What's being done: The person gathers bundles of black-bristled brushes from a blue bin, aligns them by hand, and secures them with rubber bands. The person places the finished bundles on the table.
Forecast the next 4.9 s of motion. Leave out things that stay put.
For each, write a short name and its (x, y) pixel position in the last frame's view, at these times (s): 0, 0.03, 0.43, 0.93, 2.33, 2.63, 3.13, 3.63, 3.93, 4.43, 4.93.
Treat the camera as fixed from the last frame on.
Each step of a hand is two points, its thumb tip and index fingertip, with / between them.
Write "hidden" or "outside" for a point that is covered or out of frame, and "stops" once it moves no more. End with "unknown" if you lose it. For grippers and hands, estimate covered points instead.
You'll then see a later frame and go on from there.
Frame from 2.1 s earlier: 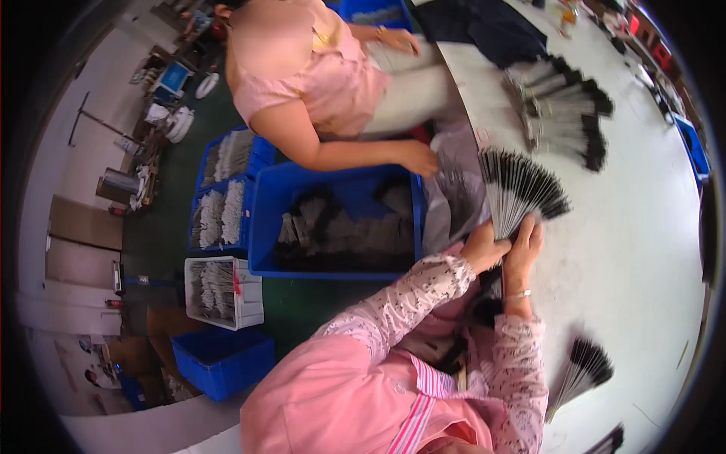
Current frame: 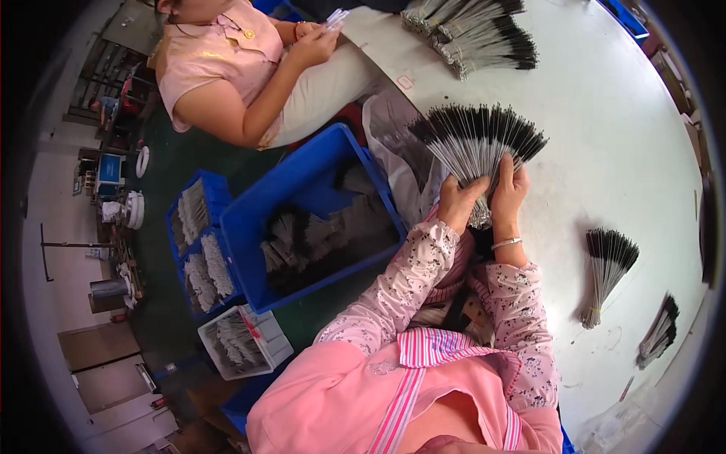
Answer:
large bundle of black-bristled brushes: (478, 153) (477, 152) (476, 151) (479, 150) (478, 148) (480, 147) (479, 148) (479, 147) (480, 148) (480, 148) (461, 144)
yellow rubber band: hidden hidden hidden hidden hidden hidden (481, 200) (481, 199) (482, 200) (473, 201) (463, 201)
left hand: (487, 178)/(482, 168) (486, 177)/(482, 166) (485, 175)/(482, 166) (487, 174)/(488, 167) (488, 173)/(488, 164) (489, 172)/(489, 163) (488, 171)/(489, 164) (488, 171)/(488, 162) (488, 171)/(488, 162) (488, 171)/(488, 161) (473, 171)/(472, 165)
right hand: (506, 152)/(500, 159) (506, 153)/(500, 159) (504, 153)/(499, 161) (494, 151)/(498, 151) (508, 150)/(501, 148) (512, 151)/(503, 149) (510, 151)/(502, 150) (512, 150)/(503, 150) (512, 150)/(502, 150) (512, 151)/(502, 150) (493, 159)/(489, 164)

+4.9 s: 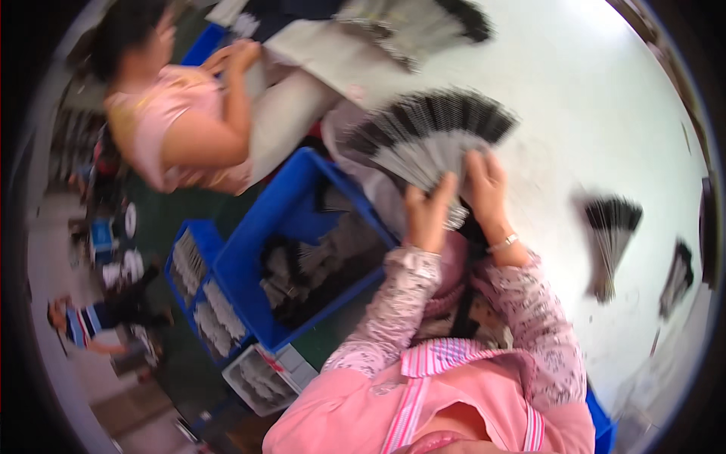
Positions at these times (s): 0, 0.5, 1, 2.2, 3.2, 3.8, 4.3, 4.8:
large bundle of black-bristled brushes: (434, 148) (422, 163) (424, 179) (440, 184) (450, 192) (453, 195) (461, 185) (458, 185)
yellow rubber band: (448, 211) (436, 216) (434, 239) (447, 245) (452, 252) (458, 257) (460, 249) (458, 246)
left hand: (453, 177)/(450, 168) (437, 195)/(425, 172) (427, 205)/(419, 187) (445, 211)/(435, 191) (458, 210)/(445, 191) (459, 214)/(454, 197) (445, 207)/(439, 186) (441, 211)/(434, 196)
right hand: (472, 155)/(468, 162) (459, 159)/(452, 164) (450, 179)/(445, 167) (478, 187)/(468, 175) (479, 191)/(464, 182) (482, 189)/(462, 182) (494, 187)/(472, 178) (492, 186)/(470, 177)

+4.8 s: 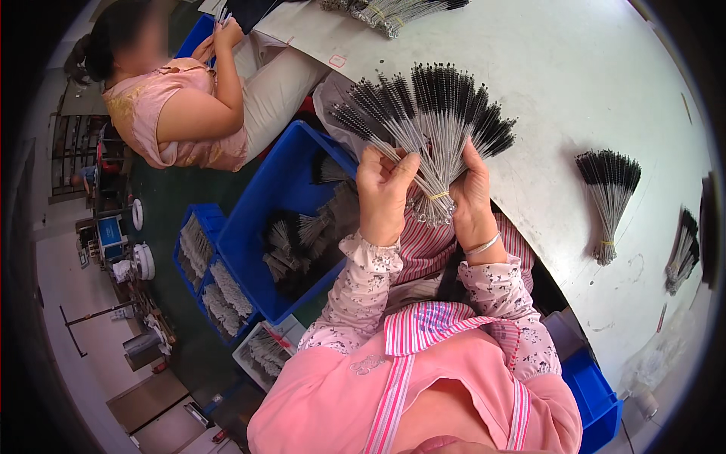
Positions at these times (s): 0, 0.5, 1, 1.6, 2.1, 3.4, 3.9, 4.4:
large bundle of black-bristled brushes: (431, 134) (440, 131) (435, 137) (417, 138) (417, 139) (447, 145) (420, 137) (419, 132)
yellow rubber band: (437, 195) (437, 194) (434, 197) (419, 197) (425, 204) (460, 216) (434, 200) (437, 192)
left hand: (412, 157)/(405, 144) (429, 149)/(420, 134) (412, 155)/(395, 152) (401, 152)/(375, 126) (418, 153)/(394, 126) (456, 165)/(437, 140) (443, 180)/(437, 156) (434, 164)/(434, 141)
right hand: (469, 135)/(446, 129) (474, 135)/(453, 127) (465, 136)/(447, 130) (451, 138)/(443, 128) (453, 138)/(435, 134) (467, 199)/(445, 188) (454, 164)/(446, 162) (473, 157)/(466, 150)

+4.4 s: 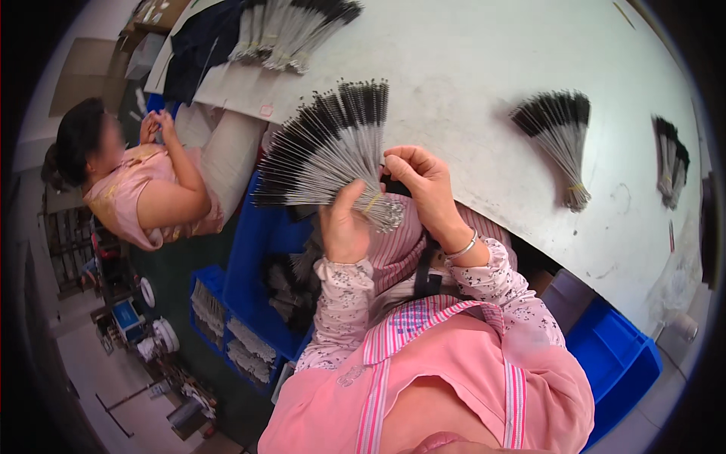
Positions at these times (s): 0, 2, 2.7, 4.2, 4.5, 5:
large bundle of black-bristled brushes: (337, 157) (420, 122) (411, 142) (412, 117) (416, 120) (411, 112)
yellow rubber band: (372, 203) (434, 175) (432, 160) (426, 178) (438, 184) (433, 178)
left hand: (360, 180)/(355, 159) (430, 159)/(431, 143) (437, 131)/(446, 134) (437, 128)/(436, 131) (443, 136)/(442, 140) (439, 125)/(438, 128)
right hand: (393, 160)/(387, 155) (450, 160)/(451, 159) (455, 163)/(450, 161) (435, 184)/(433, 187) (447, 180)/(452, 192) (449, 182)/(442, 180)

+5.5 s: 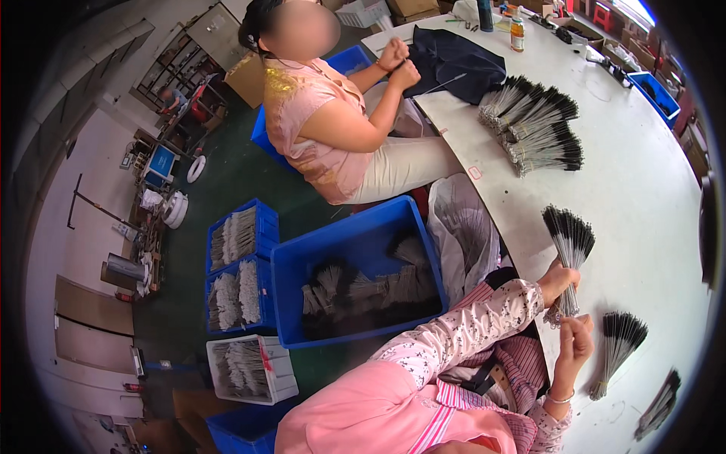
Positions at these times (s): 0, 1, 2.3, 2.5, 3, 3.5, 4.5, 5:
large bundle of black-bristled brushes: (567, 254) (534, 200) (548, 220) (556, 228) (544, 255) (549, 268) (563, 256) (547, 256)
left hand: (577, 276)/(576, 276) (551, 207)/(551, 209) (554, 245)/(551, 218) (549, 255)/(550, 228) (551, 280)/(553, 282) (553, 287)/(547, 292) (560, 272)/(557, 256) (549, 280)/(546, 266)
right hand: (559, 327)/(560, 325) (538, 321)/(540, 322) (563, 313)/(559, 317) (570, 314)/(565, 319) (599, 318)/(595, 324) (612, 309)/(607, 313) (632, 300)/(631, 306) (621, 304)/(624, 302)

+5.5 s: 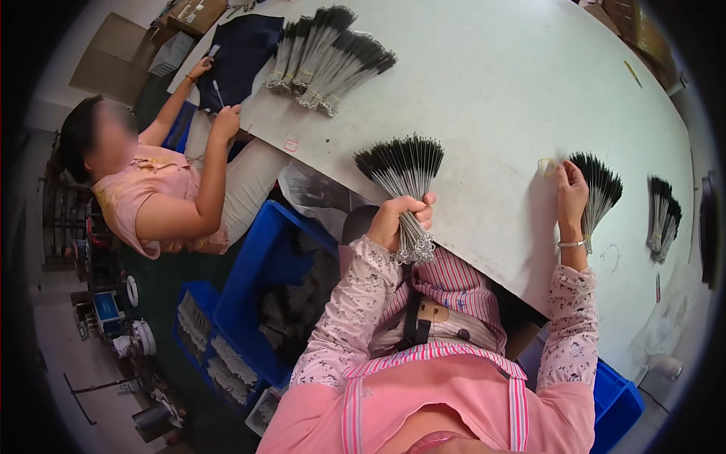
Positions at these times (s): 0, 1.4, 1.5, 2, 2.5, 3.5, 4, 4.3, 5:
large bundle of black-bristled brushes: (405, 187) (441, 185) (443, 183) (441, 186) (415, 174) (410, 132) stops
small bunch of black-bristled brushes: hidden hidden hidden hidden (477, 186) (477, 181) (477, 181) (475, 172) (459, 191)
left hand: (418, 203)/(429, 200) (444, 212)/(443, 202) (446, 207)/(446, 197) (451, 214)/(447, 196) (438, 206)/(428, 187) (416, 168)/(381, 118) (420, 163)/(383, 123) (457, 216)/(456, 209) (465, 229)/(463, 223)
right hand: (561, 165)/(563, 162) (448, 173)/(435, 175) (449, 179)/(438, 182) (471, 195)/(464, 193) (472, 192)/(461, 190) (470, 187)/(464, 177) (467, 185)/(459, 183) (462, 186)/(448, 183) (471, 195)/(465, 201)

